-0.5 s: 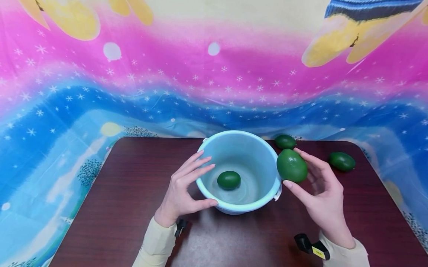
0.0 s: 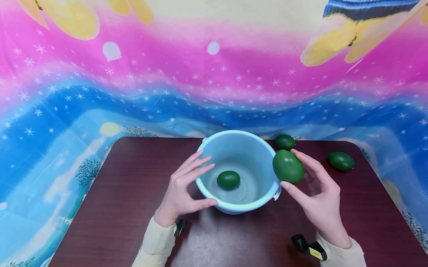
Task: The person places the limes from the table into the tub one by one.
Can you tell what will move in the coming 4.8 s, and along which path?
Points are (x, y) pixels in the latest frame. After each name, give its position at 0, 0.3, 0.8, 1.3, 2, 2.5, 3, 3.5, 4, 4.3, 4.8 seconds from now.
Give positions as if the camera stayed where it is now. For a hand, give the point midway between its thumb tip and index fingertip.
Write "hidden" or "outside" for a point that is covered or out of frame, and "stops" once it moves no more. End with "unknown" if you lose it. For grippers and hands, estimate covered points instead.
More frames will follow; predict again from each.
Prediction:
green lime: (288, 167) (286, 170) (283, 172) (279, 174) (271, 175) (265, 178) (264, 179) (249, 183) stops
right hand: (293, 169) (291, 172) (289, 174) (283, 176) (276, 178) (270, 181) (268, 183) (267, 185) (269, 183) (270, 183) (272, 181)

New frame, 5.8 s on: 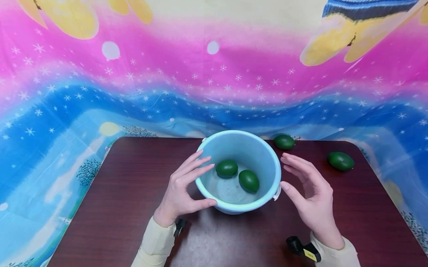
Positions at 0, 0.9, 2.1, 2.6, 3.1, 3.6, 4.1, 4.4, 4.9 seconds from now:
right hand: (287, 171) (302, 162) (314, 157) (315, 157) (312, 158) (333, 153) (345, 154) stops

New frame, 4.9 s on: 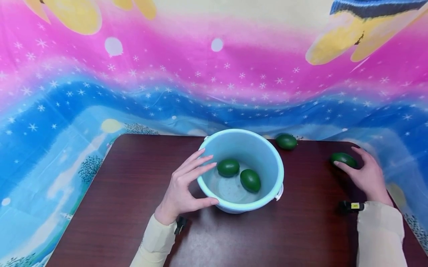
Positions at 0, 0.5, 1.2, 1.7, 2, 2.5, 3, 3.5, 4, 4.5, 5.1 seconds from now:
green lime: (344, 161) (344, 161) (342, 160) (342, 159) (342, 159) (342, 159) (342, 159) (339, 154) (335, 148) (329, 147) (328, 146)
right hand: (349, 154) (348, 152) (341, 156) (341, 155) (340, 155) (339, 155) (340, 155) (338, 151) (335, 145) (330, 144) (329, 145)

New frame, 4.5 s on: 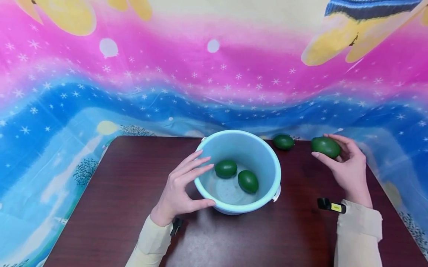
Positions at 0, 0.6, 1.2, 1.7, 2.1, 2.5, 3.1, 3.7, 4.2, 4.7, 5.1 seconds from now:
green lime: (326, 148) (325, 147) (323, 146) (319, 148) (320, 148) (319, 149) (308, 150) (307, 151) (303, 155) (286, 160) (284, 160)
right hand: (326, 144) (326, 145) (324, 145) (323, 147) (324, 147) (322, 149) (311, 149) (311, 150) (305, 154) (288, 160) (286, 160)

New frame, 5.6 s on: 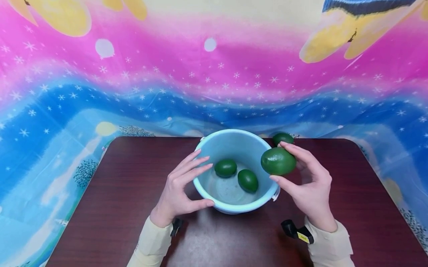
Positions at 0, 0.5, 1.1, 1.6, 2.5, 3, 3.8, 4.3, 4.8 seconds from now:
green lime: (278, 161) (276, 164) (272, 167) (268, 170) (258, 176) (254, 178) (248, 180) stops
right hand: (281, 161) (278, 164) (274, 168) (271, 171) (260, 177) (256, 180) (249, 182) stops

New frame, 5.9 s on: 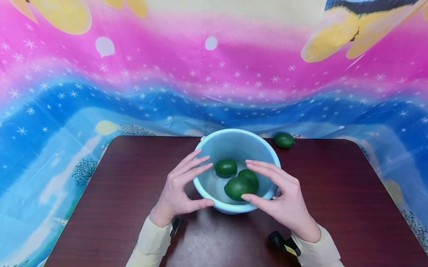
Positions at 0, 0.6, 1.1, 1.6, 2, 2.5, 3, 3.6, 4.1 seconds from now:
right hand: (246, 181) (248, 180) (253, 176) (257, 175) (261, 173) (274, 164) (286, 156) (289, 150) (292, 148)

